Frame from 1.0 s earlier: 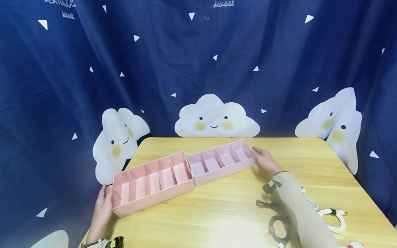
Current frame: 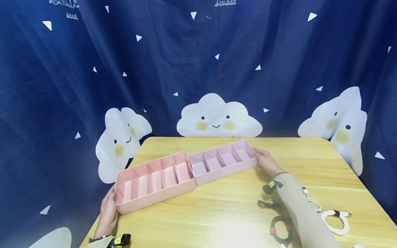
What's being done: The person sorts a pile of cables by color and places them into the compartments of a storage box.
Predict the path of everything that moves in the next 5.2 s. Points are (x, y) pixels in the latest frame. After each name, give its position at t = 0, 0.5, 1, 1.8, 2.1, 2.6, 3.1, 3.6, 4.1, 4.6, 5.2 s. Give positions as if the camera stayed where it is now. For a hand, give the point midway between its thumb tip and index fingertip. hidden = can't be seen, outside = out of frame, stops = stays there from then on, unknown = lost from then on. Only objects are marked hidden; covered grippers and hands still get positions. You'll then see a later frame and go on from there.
pink five-compartment storage box: (156, 182) (158, 180) (163, 177) (172, 171) (175, 169) (181, 166) (186, 163) (190, 163) stops
lilac four-compartment storage box: (223, 161) (225, 161) (230, 160) (240, 161) (244, 161) (250, 162) (257, 163) (260, 163) stops
left hand: (112, 187) (115, 184) (121, 180) (133, 171) unknown
right hand: (252, 149) (254, 149) (261, 150) (271, 153) (276, 154) (284, 156) (291, 159) (295, 160) stops

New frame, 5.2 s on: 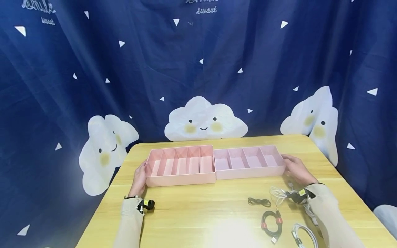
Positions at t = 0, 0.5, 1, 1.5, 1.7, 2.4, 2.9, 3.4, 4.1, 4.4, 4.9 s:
left hand: (144, 162) (146, 161) (147, 160) (152, 163) stops

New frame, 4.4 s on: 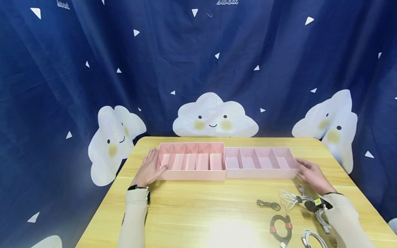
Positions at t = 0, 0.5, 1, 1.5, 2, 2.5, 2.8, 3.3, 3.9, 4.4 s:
right hand: (295, 162) (295, 164) (296, 165) (297, 167) (297, 167) (297, 168) (297, 168) (304, 164) (305, 166) (300, 174)

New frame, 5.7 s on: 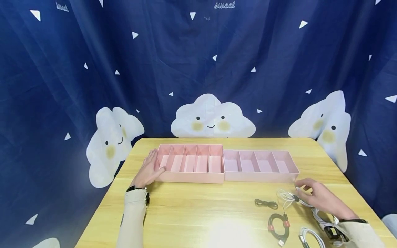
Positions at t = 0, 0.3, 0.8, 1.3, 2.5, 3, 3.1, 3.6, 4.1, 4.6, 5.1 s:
thin white cable bundle with gray tie: (296, 198) (296, 198) (295, 199) (295, 200) (296, 198) (297, 197) (297, 197) (295, 194) (294, 190) (292, 186) (288, 182)
right hand: (295, 190) (294, 193) (293, 198) (294, 202) (297, 201) (296, 201) (297, 201) (297, 199) (296, 195) (292, 189) (289, 185)

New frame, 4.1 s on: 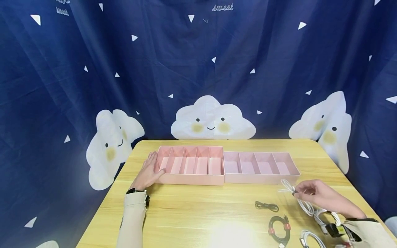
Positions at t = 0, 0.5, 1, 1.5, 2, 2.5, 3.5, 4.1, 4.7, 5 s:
thin white cable bundle with gray tie: (295, 192) (292, 188) (289, 184) (284, 180) (280, 176) (275, 173) (268, 170) (263, 166) (258, 162) (255, 160)
right hand: (296, 197) (293, 191) (289, 187) (284, 183) (280, 179) (275, 176) (268, 172) (263, 169) (258, 165) (255, 162)

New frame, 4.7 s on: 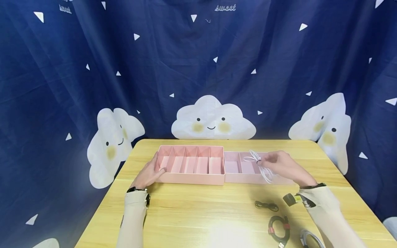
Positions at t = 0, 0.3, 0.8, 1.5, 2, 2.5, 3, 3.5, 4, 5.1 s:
thin white cable bundle with gray tie: (259, 162) (256, 160) (253, 158) (246, 157) (242, 154) (237, 152) (231, 151) (226, 151) (223, 150) (218, 151)
right hand: (258, 164) (256, 162) (252, 161) (246, 160) (242, 157) (238, 156) (233, 154) (228, 154) (224, 154) (220, 155)

